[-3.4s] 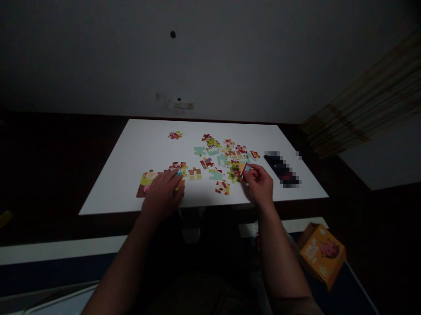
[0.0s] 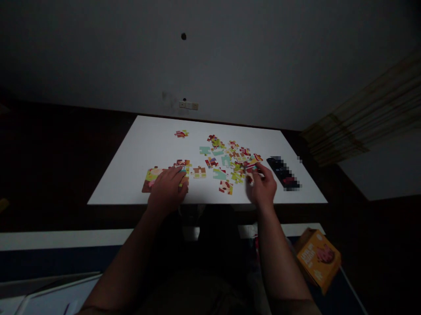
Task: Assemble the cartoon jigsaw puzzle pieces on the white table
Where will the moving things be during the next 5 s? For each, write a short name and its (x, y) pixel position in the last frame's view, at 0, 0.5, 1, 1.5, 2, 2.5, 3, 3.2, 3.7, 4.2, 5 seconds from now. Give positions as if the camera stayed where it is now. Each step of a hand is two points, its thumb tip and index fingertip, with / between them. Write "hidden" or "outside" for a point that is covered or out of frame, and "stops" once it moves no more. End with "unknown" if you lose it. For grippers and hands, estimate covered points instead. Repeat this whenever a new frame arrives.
yellow puzzle piece with rainbow stripes: (251, 165) (230, 168) stops
peach and brown puzzle piece: hidden hidden hidden (257, 192) (267, 189) hidden hidden hidden hidden hidden hidden
lime green puzzle piece: (216, 144) (216, 144) (216, 144) (216, 144) (216, 144) (216, 144) (216, 144) (216, 144) (216, 144) (217, 147) (241, 131)
right hand: (254, 172)/(253, 164) (249, 181)/(252, 173) (252, 184)/(259, 175) (265, 193)/(262, 187) (273, 194)/(265, 187) (249, 187)/(248, 176) (241, 162)/(238, 158) (240, 150)/(236, 147) (217, 150)/(217, 141) (221, 152)/(219, 150) (244, 135)/(242, 132)

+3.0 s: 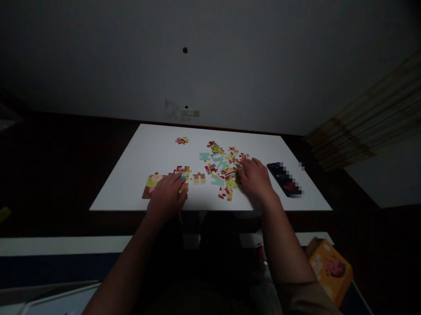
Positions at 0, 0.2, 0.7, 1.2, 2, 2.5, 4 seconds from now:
lime green puzzle piece: (216, 150) (216, 150) (216, 150) (217, 153) (240, 137) (211, 156) (206, 159)
right hand: (241, 168)/(238, 163) (240, 156)/(236, 153) (217, 156)/(217, 147) (221, 158)/(219, 156) (243, 141)/(242, 138) (218, 154)/(215, 154) (243, 147)/(243, 148)

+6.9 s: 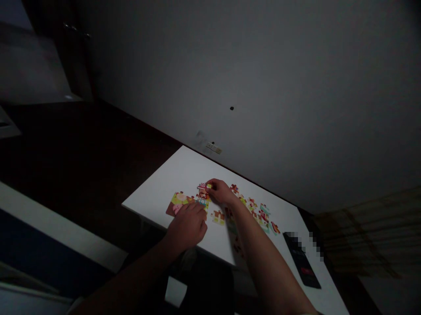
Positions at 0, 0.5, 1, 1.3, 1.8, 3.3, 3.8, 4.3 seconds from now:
left hand: (202, 221)/(206, 221) (202, 221)/(205, 220) (201, 221)/(206, 221) (200, 221)/(206, 219) (200, 219)/(207, 216) (236, 281)/(237, 283) (227, 270)/(227, 280) (225, 265)/(226, 279)
right hand: (207, 190)/(205, 187) (205, 190)/(204, 185) (204, 191)/(204, 186) (222, 197)/(215, 194) (265, 234)/(262, 234) (235, 310)/(232, 301) (217, 300)/(206, 299) (218, 313)/(199, 312)

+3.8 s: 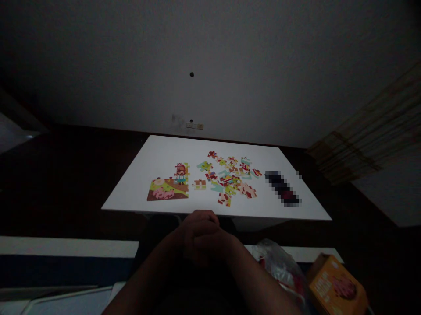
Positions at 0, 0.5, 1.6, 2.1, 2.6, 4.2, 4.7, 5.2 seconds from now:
left hand: (211, 222)/(213, 229) (206, 219)/(210, 228) (176, 195)/(177, 183) (178, 195)/(178, 183) (178, 194)/(177, 182) (177, 200)/(179, 188) stops
right hand: (188, 245)/(189, 248) (187, 253)/(182, 258) (260, 181)/(268, 196) (259, 180)/(266, 195) (264, 178)/(267, 192) (252, 175)/(252, 171) (252, 172)/(253, 170) unknown

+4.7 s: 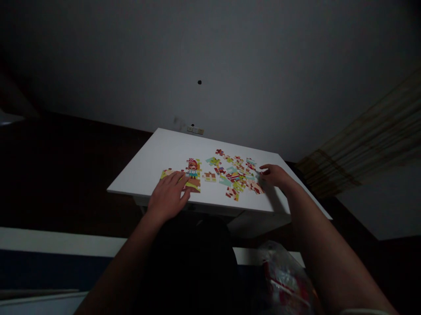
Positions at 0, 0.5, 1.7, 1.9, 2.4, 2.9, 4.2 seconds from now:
mint puzzle piece with red and orange stripes: (262, 174) hidden (194, 152) (189, 155) stops

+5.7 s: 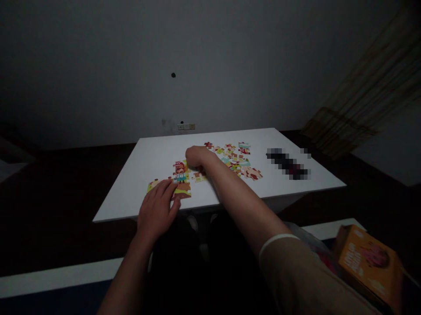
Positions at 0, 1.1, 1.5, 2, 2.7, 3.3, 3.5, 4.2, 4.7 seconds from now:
mint puzzle piece with red and white markings: hidden hidden hidden hidden (244, 150) (244, 150) (222, 150) (183, 160) (182, 159)
right hand: (189, 162)/(190, 161) (243, 157)/(240, 154) (244, 155)/(241, 152) (232, 165)/(229, 162) (241, 153)/(239, 140) (245, 148)/(244, 145) (221, 152)/(219, 147) (183, 159)/(177, 156) (183, 157)/(178, 154)

